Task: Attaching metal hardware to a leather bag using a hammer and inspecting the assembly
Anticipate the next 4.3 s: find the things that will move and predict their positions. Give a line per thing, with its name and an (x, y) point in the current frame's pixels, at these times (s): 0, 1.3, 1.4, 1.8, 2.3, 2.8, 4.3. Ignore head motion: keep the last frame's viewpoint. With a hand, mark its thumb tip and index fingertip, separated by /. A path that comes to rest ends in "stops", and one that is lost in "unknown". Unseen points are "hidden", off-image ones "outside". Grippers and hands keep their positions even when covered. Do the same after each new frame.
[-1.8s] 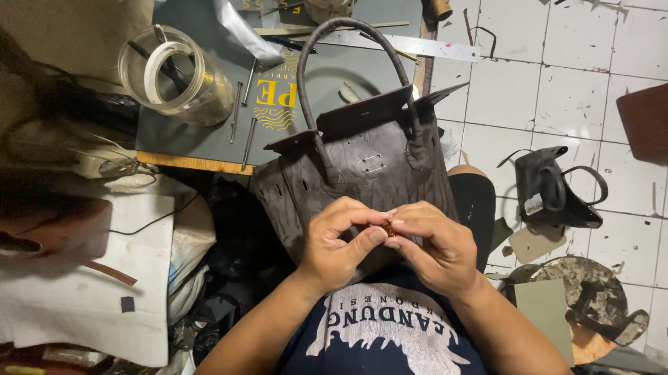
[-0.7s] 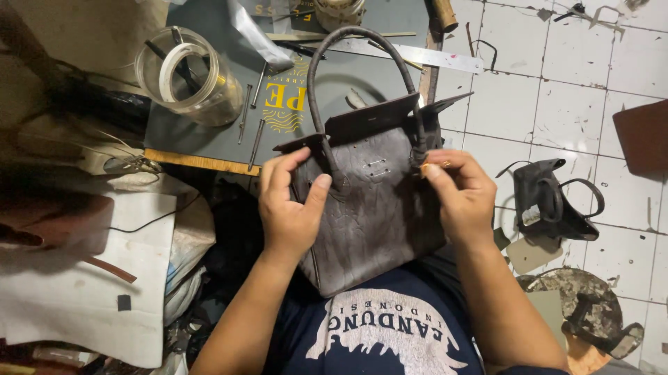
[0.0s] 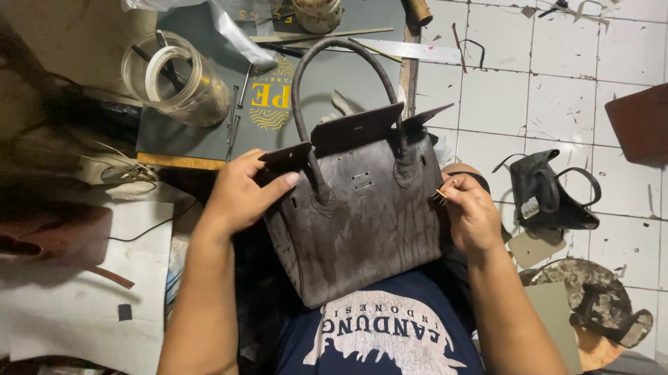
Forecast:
dark brown leather handbag: (357, 214) (368, 252) (363, 251) (350, 246) (338, 245) (342, 245) (357, 233)
gold metal turn-lock clasp: (441, 194) (443, 236) (435, 237) (381, 213) (369, 209) (361, 210) (372, 195)
left hand: (294, 180)/(282, 174) (376, 176)/(376, 196) (374, 174)/(375, 195) (359, 154)/(366, 190) (362, 156)/(366, 194) (353, 161)/(355, 198) (346, 167)/(350, 177)
right hand: (447, 191)/(444, 189) (447, 238)/(448, 230) (437, 238)/(440, 229) (389, 215)/(391, 206) (375, 207)/(376, 202) (366, 212)/(367, 205) (375, 204)/(378, 182)

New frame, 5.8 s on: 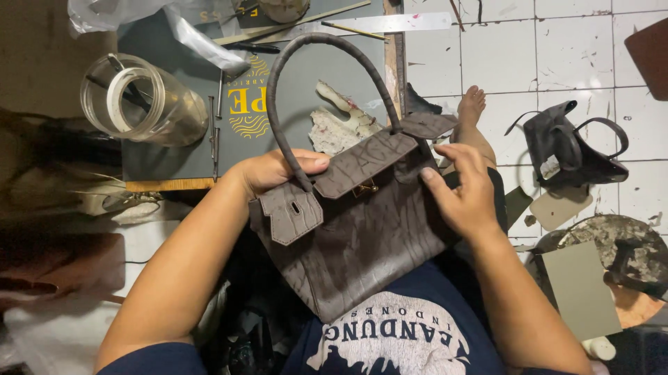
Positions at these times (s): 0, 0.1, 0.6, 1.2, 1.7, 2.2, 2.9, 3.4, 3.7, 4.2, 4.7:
dark brown leather handbag: (357, 229) (362, 230) (363, 241) (362, 234) (343, 229) (336, 227) (352, 224) (356, 260) (340, 271) (349, 288) (356, 300)
gold metal turn-lock clasp: (364, 189) (364, 188) (345, 200) (340, 197) (337, 182) (336, 181) (350, 181) (350, 218) (330, 233) (341, 253) (349, 265)
stained white stone slab: (341, 123) (341, 123) (341, 123) (341, 123) (341, 123) (341, 123) (341, 123) (341, 123) (341, 123) (341, 123) (350, 101)
left hand: (326, 169)/(344, 171) (327, 164)/(343, 171) (277, 145)/(295, 165) (332, 220)/(327, 201) (328, 194)/(322, 186) (323, 187)/(320, 186) (266, 206)/(235, 181) (253, 221)/(256, 219) (224, 222)/(236, 219) (270, 249)/(265, 251) (292, 268)/(291, 261)
right hand: (425, 174)/(435, 155) (435, 179)/(430, 166) (445, 193)/(420, 175) (447, 195)/(430, 187) (376, 199)/(371, 178) (348, 186)/(344, 172) (425, 181)/(419, 183) (429, 218)/(433, 232) (430, 222)/(428, 240) (387, 137)/(391, 125) (368, 60)/(377, 56)

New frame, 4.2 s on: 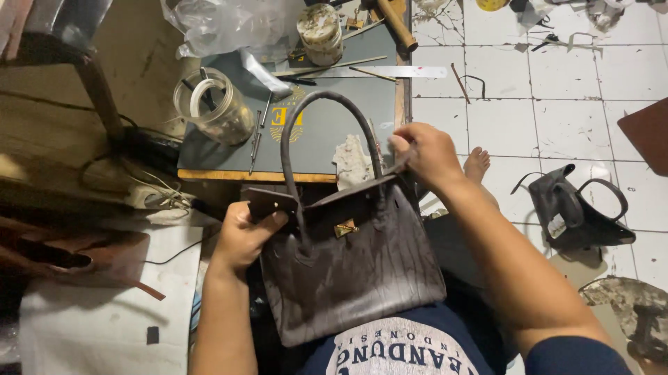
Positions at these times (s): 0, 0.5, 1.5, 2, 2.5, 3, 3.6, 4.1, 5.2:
dark brown leather handbag: (350, 260) (354, 269) (398, 255) (444, 269) (531, 273) (489, 219) (363, 151) (368, 147) (373, 144)
gold metal turn-lock clasp: (345, 228) (351, 237) (407, 227) (445, 248) (539, 253) (500, 216) (360, 146) (365, 156) hidden
stained white stone slab: (356, 159) (365, 126) (362, 104) (362, 104) (362, 104) hidden hidden hidden hidden
left hand: (287, 216)/(283, 217) (303, 233)/(303, 227) (357, 161)/(360, 180) (378, 175)/(393, 176) (452, 172)/(467, 164) (341, 106)/(345, 122) (239, 127)/(250, 142) (253, 147)/(266, 148) (274, 110)/(310, 126)
right hand: (391, 142)/(395, 135) (381, 91)/(388, 90) (479, 192)/(485, 204) (577, 165)/(560, 214) outside unknown

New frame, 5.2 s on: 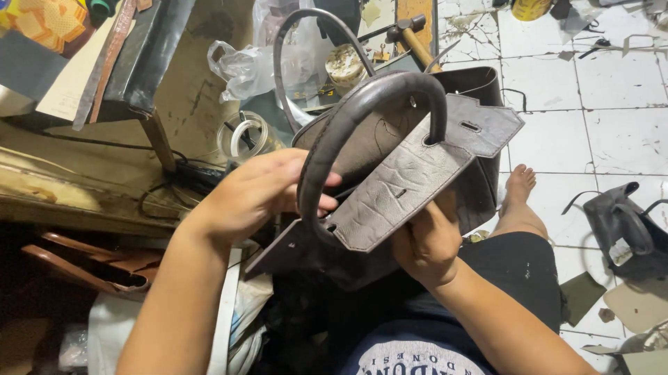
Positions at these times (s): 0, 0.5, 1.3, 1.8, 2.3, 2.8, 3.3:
dark brown leather handbag: (391, 187) (403, 188) (392, 187) (381, 195) (380, 196) (384, 191) (390, 195)
left hand: (297, 163)/(332, 172) (362, 166)/(371, 189) (362, 179)/(369, 202) (361, 175)/(369, 194) (360, 180)/(367, 198) (366, 176)/(376, 196) (385, 182)/(392, 182)
right hand: (394, 211)/(400, 219) (403, 225)/(410, 229) (394, 219)/(402, 214) (391, 219)/(401, 210) (389, 225)/(403, 229) (395, 222)/(402, 230) (398, 224)/(408, 232)

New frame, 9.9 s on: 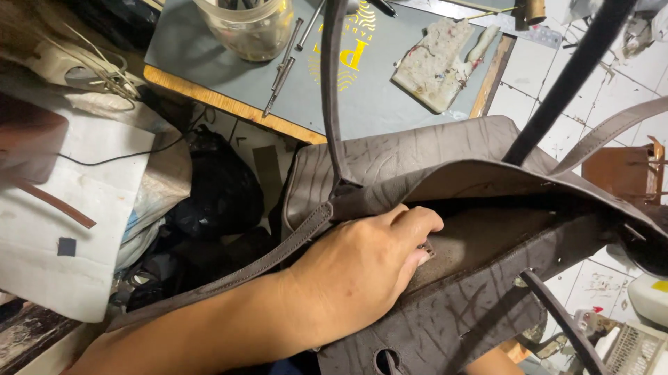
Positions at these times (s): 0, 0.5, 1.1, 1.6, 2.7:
dark brown leather handbag: (459, 234) (444, 244) (402, 257) (438, 244) (474, 203)
left hand: (420, 256)/(432, 232) (418, 252)/(428, 238) (423, 266)/(430, 261) (445, 231)/(457, 229) (428, 207)/(433, 202)

